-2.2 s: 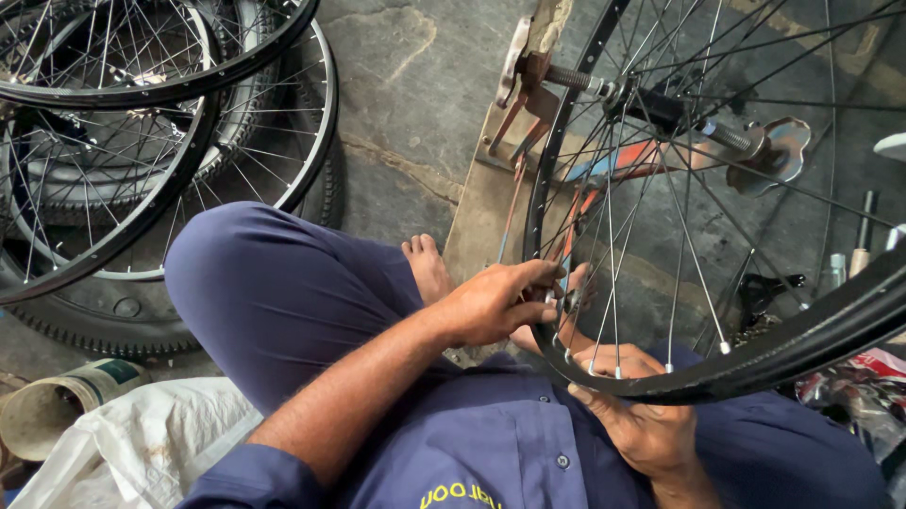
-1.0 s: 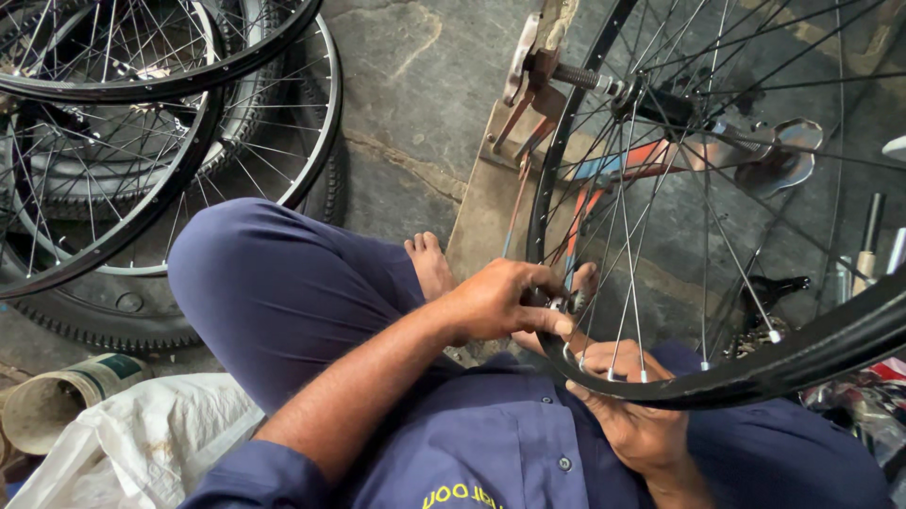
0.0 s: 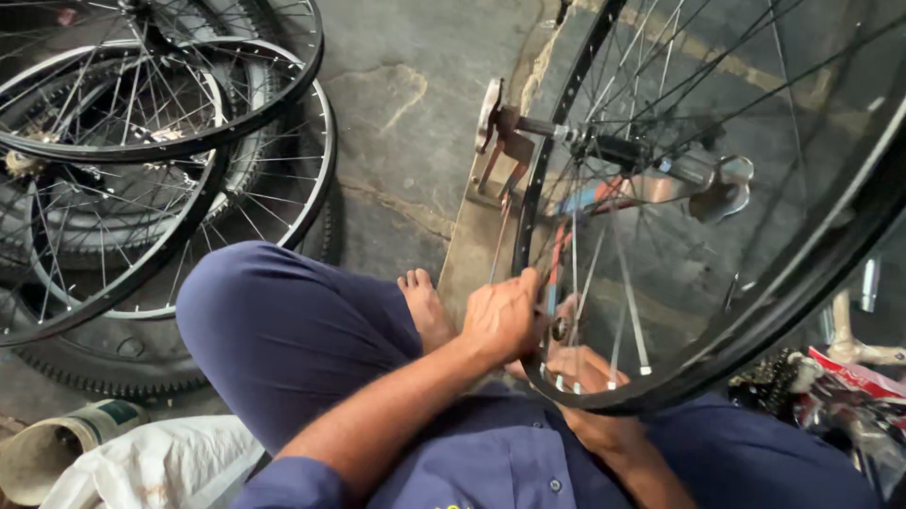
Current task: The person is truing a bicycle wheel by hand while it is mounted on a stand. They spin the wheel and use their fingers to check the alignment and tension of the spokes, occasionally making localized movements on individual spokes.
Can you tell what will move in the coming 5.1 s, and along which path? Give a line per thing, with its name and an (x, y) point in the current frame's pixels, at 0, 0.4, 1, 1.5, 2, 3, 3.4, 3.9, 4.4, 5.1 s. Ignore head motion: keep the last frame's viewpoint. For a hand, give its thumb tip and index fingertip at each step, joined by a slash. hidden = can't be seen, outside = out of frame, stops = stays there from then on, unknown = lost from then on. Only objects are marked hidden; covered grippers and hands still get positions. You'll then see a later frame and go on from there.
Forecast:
black spoked bicycle wheel: (637, 163) (645, 178) (638, 180) (614, 180) (656, 184) (631, 187) stops
round metal spoke wrench: (548, 356) (551, 365) (538, 349) (515, 319) (557, 287) (588, 322) hidden hidden hidden hidden
left hand: (552, 319)/(536, 296) (538, 358)/(557, 358) (543, 353)/(532, 326) (525, 341)/(527, 306) (580, 378)/(567, 342) (513, 397)/(528, 359) (515, 396)/(530, 360) (515, 395)/(530, 359) (520, 393)/(534, 358) (510, 385)/(521, 350)
right hand: (543, 383)/(541, 369) (575, 432)/(584, 413) (557, 418)/(564, 391) (538, 368)/(547, 339) (536, 334)/(553, 288) (588, 309)/(577, 300) (558, 324)/(546, 320) (562, 328)/(550, 322) (570, 319)/(553, 319) (569, 318)/(554, 317)

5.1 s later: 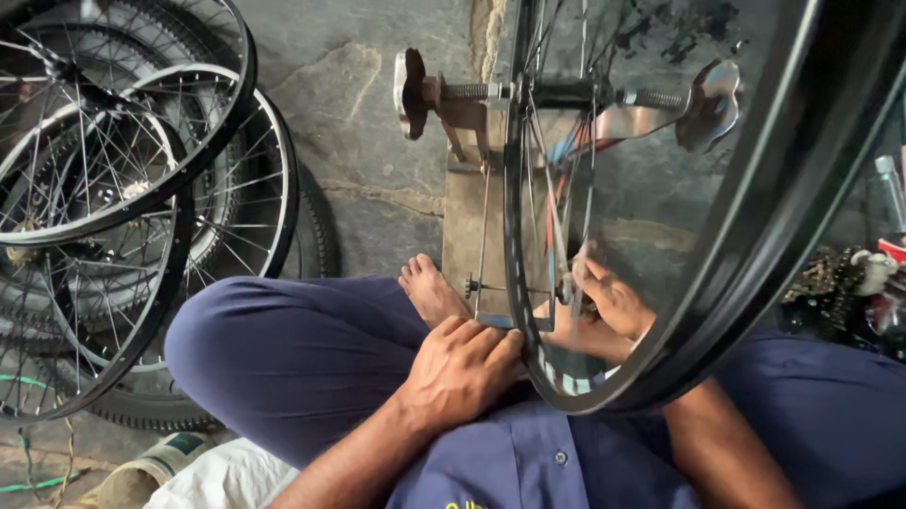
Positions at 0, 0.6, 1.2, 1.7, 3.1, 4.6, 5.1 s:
black spoked bicycle wheel: (595, 120) (597, 120) (599, 104) (605, 100) (592, 109) (598, 93) (599, 99)
round metal spoke wrench: hidden (582, 270) (559, 277) (551, 283) (543, 303) (544, 276) (542, 295)
left hand: (515, 367)/(517, 330) (525, 386)/(531, 352) (541, 253)/(511, 197) (547, 262)/(523, 210) (548, 283)/(529, 223) (530, 265)/(531, 250) (532, 311)/(530, 285)
right hand: (580, 274)/(567, 275) (587, 276)/(577, 260) (565, 286)/(554, 267) (550, 294)/(542, 279) (527, 314)/(536, 297) (533, 296)/(537, 278) (550, 333)/(544, 304)

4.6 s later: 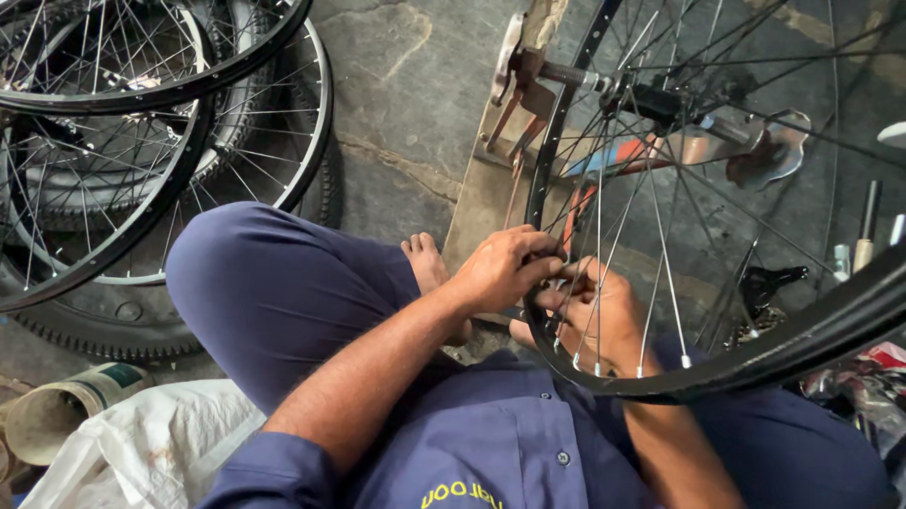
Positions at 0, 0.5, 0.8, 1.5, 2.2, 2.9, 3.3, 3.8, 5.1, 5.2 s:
round metal spoke wrench: (561, 280) (557, 298) (560, 291) (569, 275) (568, 278) (579, 337) (572, 305) (559, 298) hidden hidden
left hand: (556, 266)/(558, 251) (551, 309)/(551, 285) (563, 302)/(540, 269) (570, 274)/(561, 232) (570, 275)/(562, 234) (602, 302)/(581, 272) (578, 296)/(559, 254) (567, 254)/(549, 209) (579, 275)/(561, 217) (586, 280)/(569, 225)
right hand: (546, 297)/(553, 280) (557, 336)/(557, 307) (548, 334)/(547, 318) (575, 284)/(570, 265) (564, 283)/(552, 277) (578, 340)/(566, 304) (556, 289)/(554, 292) (569, 300)/(561, 286) (529, 300)/(534, 292) (557, 304)/(550, 294)

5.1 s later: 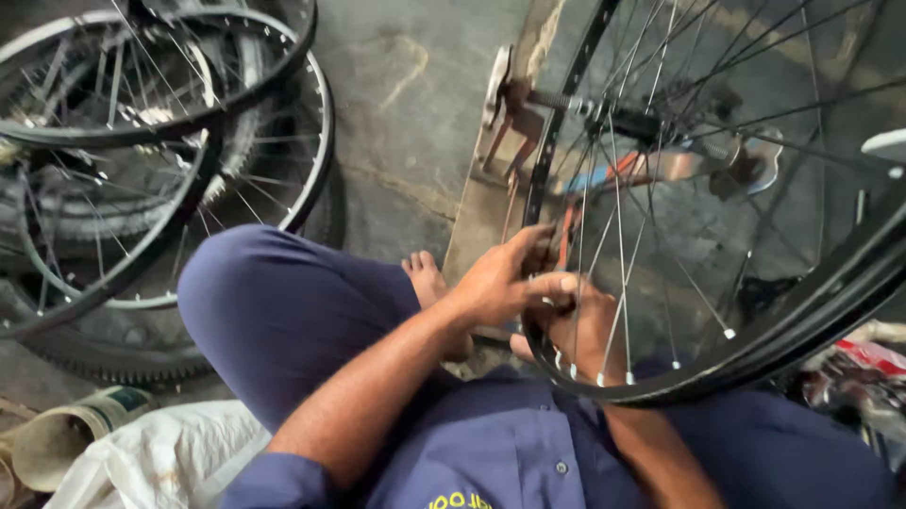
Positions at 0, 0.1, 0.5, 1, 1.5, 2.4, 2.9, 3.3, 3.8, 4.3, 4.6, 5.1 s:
black spoked bicycle wheel: (651, 141) (654, 139) (654, 135) (690, 147) (644, 151) (649, 142) (646, 133) (648, 132) (646, 134) (649, 133) stops
round metal spoke wrench: hidden hidden hidden (564, 258) (584, 270) (574, 277) (545, 278) (545, 287) (538, 291) (550, 295) (544, 302) (557, 295)
left hand: (571, 282)/(551, 226) (577, 286)/(559, 233) (582, 279)/(567, 246) (613, 399)/(603, 342) (520, 368)/(531, 330) (533, 374)/(548, 342) (546, 254)/(525, 217) (554, 262)/(538, 221) (556, 265)/(540, 226) (561, 269)/(548, 224) (564, 272)/(552, 232) (566, 274)/(554, 233)
right hand: (523, 308)/(528, 300) (550, 311)/(543, 302) (558, 339)/(546, 315) (557, 276)/(553, 261) (593, 271)/(589, 259) (578, 279)/(576, 267) (561, 282)/(544, 273) (546, 299)/(541, 277) (522, 317)/(532, 293) (538, 312)/(544, 286) (522, 336)/(531, 286) (515, 335)/(538, 297)

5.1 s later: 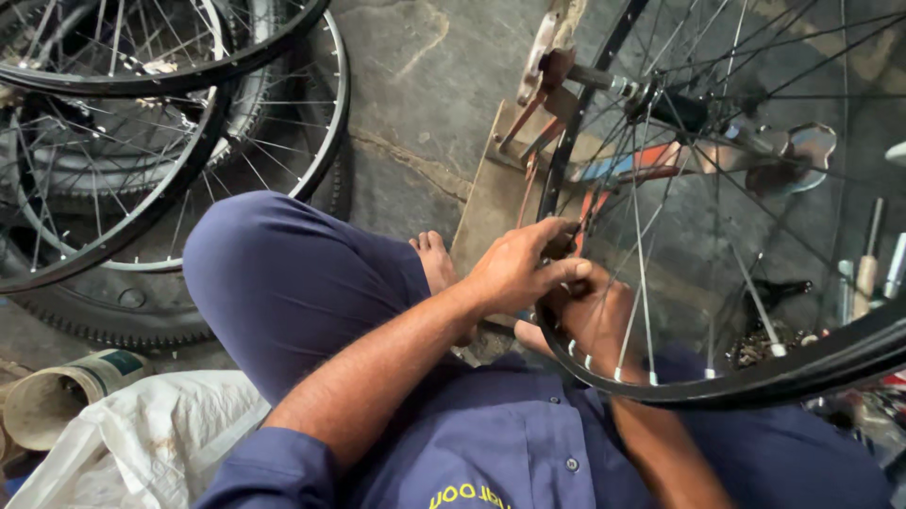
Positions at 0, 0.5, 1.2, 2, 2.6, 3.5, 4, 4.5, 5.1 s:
round metal spoke wrench: (573, 287) (575, 286) (577, 285) (566, 282) (564, 282) (561, 282) hidden hidden (564, 265)
left hand: (586, 267)/(575, 223) (590, 276)/(577, 230) (586, 266)/(567, 202) (585, 266)/(566, 202) (596, 280)/(575, 217) (581, 262)/(570, 221) (587, 266)/(576, 223) (597, 277)/(582, 239) (559, 255)/(565, 241)
right hand: (527, 325)/(553, 288) (551, 325)/(550, 292) (571, 297)/(569, 272) (529, 313)/(553, 289) (556, 321)/(557, 289) (552, 301)/(554, 274) (531, 302)/(555, 283) (559, 325)/(554, 290) (570, 277)/(564, 263)

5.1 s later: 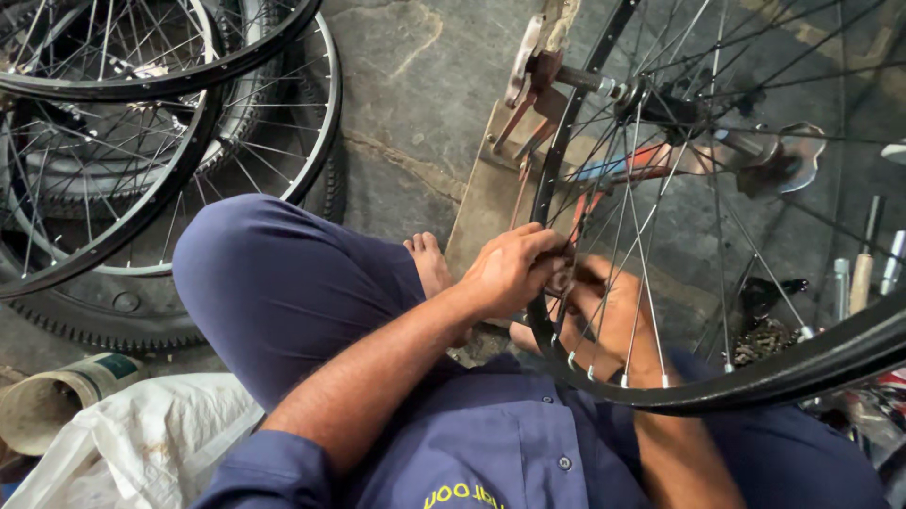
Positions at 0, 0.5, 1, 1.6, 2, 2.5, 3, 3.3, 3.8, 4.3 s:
black spoked bicycle wheel: (682, 127) (679, 130) (680, 138) (674, 139) (739, 146) (675, 147) (670, 149) (671, 148) (671, 150) (683, 148)
round metal spoke wrench: (562, 273) (566, 277) (565, 292) (568, 282) (570, 276) (602, 278) (594, 290) stops
left hand: (557, 263)/(563, 250) (560, 274)/(566, 260) (560, 304)/(567, 282) (561, 296)/(540, 275) (639, 406)/(630, 348) (524, 361)/(537, 327) (531, 372)/(546, 333) (532, 372)/(548, 332) (536, 373)/(550, 335) (542, 375)/(557, 345)
right hand: (568, 285)/(562, 270) (558, 298)/(562, 287) (562, 321)/(555, 306) (552, 323)/(566, 287) (571, 282)/(576, 273) (612, 281)/(616, 270) (600, 301)/(593, 294) (576, 304)/(562, 306) (572, 302)/(558, 312) (599, 290)/(583, 292)

